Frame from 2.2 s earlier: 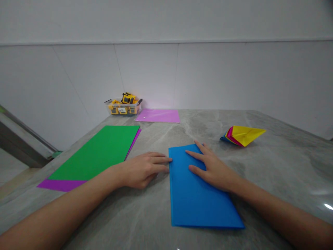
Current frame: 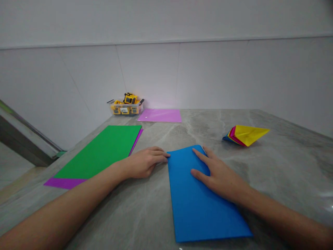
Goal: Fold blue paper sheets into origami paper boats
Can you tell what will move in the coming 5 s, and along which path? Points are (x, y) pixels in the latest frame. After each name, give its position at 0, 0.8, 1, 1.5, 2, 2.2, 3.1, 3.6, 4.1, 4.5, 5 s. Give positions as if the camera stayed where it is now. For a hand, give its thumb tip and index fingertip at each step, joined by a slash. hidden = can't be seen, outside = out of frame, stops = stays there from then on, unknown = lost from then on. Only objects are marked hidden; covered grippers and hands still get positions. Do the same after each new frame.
blue paper sheet: (198, 186) (195, 185) (195, 184) (195, 186) (188, 186) stops
left hand: (156, 163)/(171, 164) (153, 156)/(167, 158) (153, 156)/(167, 158) (153, 158)/(168, 159) (155, 159)/(168, 159) (158, 160)/(168, 159) (168, 179)/(168, 153) (165, 174)/(164, 152) (161, 162)/(161, 150) (159, 160)/(160, 151) (160, 159)/(161, 151)
right hand: (192, 169)/(194, 148) (190, 172)/(192, 148) (190, 172)/(191, 148) (186, 186)/(185, 161) outside/(170, 195) outside/(169, 194) outside/(167, 194) (185, 190)/(180, 164) (185, 191)/(178, 165) unknown

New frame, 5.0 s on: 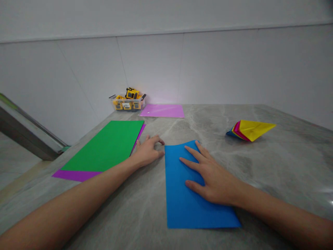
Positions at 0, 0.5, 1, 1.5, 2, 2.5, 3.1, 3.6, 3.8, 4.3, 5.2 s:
blue paper sheet: (191, 178) (191, 178) (195, 182) (199, 180) (199, 174) (197, 176) (199, 177) (194, 183) (192, 183) (180, 196) (182, 196)
left hand: (163, 153)/(164, 146) (163, 153)/(165, 146) (171, 162)/(173, 151) (181, 177)/(179, 151) (178, 169)/(174, 144) (171, 151)/(173, 149) (172, 150)/(171, 135) (172, 155)/(170, 150) (172, 158)/(172, 150) (170, 159)/(178, 150) (166, 165)/(170, 164)
right hand: (187, 184)/(180, 159) (187, 184)/(180, 159) (191, 188)/(184, 162) (194, 171)/(192, 150) (198, 157)/(206, 135) (196, 160)/(201, 133) (200, 161)/(210, 129) (192, 183)/(184, 154) (188, 193)/(179, 168) (191, 226)/(172, 186) (200, 238)/(175, 190)

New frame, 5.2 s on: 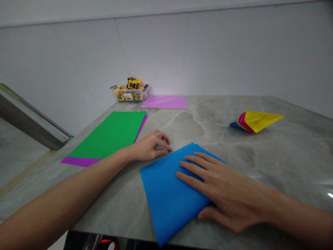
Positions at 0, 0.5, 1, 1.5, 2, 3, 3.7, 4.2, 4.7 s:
blue paper sheet: (183, 181) (202, 172) (201, 165) stops
left hand: (168, 154)/(172, 153) (174, 170)/(183, 165) (173, 166)/(179, 164) (171, 154)/(175, 156) (171, 153)/(174, 156) (171, 155)/(176, 158) (171, 154)/(176, 157) (171, 154)/(176, 157) (169, 154)/(174, 155)
right hand: (200, 217)/(177, 175) (200, 160)/(192, 145) (199, 155)/(198, 135) (197, 158)/(194, 138) (196, 160)/(192, 140) (212, 215)/(181, 171) (213, 213)/(184, 166) (236, 217)/(197, 169) (233, 215)/(196, 175)

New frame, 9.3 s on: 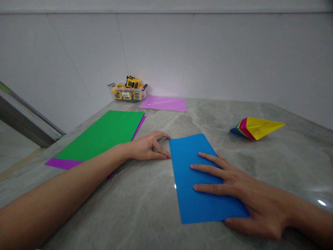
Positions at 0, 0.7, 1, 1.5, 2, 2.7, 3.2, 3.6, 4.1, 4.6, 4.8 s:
left hand: (166, 159)/(172, 158) (166, 158)/(171, 159) (166, 159)/(172, 160) (165, 159)/(172, 160) (166, 159)/(172, 161) (165, 159)/(171, 161) (166, 159)/(172, 161) (171, 167)/(171, 165) (171, 168)/(170, 165) (169, 168)/(171, 168) (169, 168)/(171, 169)

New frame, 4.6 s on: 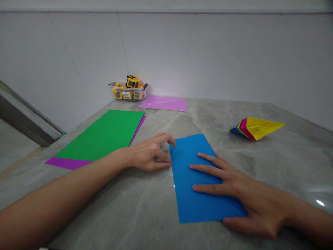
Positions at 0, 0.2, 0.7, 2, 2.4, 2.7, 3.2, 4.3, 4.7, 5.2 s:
left hand: (169, 167)/(172, 168) (169, 167)/(171, 168) (169, 167)/(171, 169) (169, 167)/(170, 168) (170, 167)/(170, 170) (170, 167)/(170, 170) (179, 176)/(169, 169) (192, 219)/(185, 160) (186, 212)/(188, 154) (187, 213)/(187, 154)

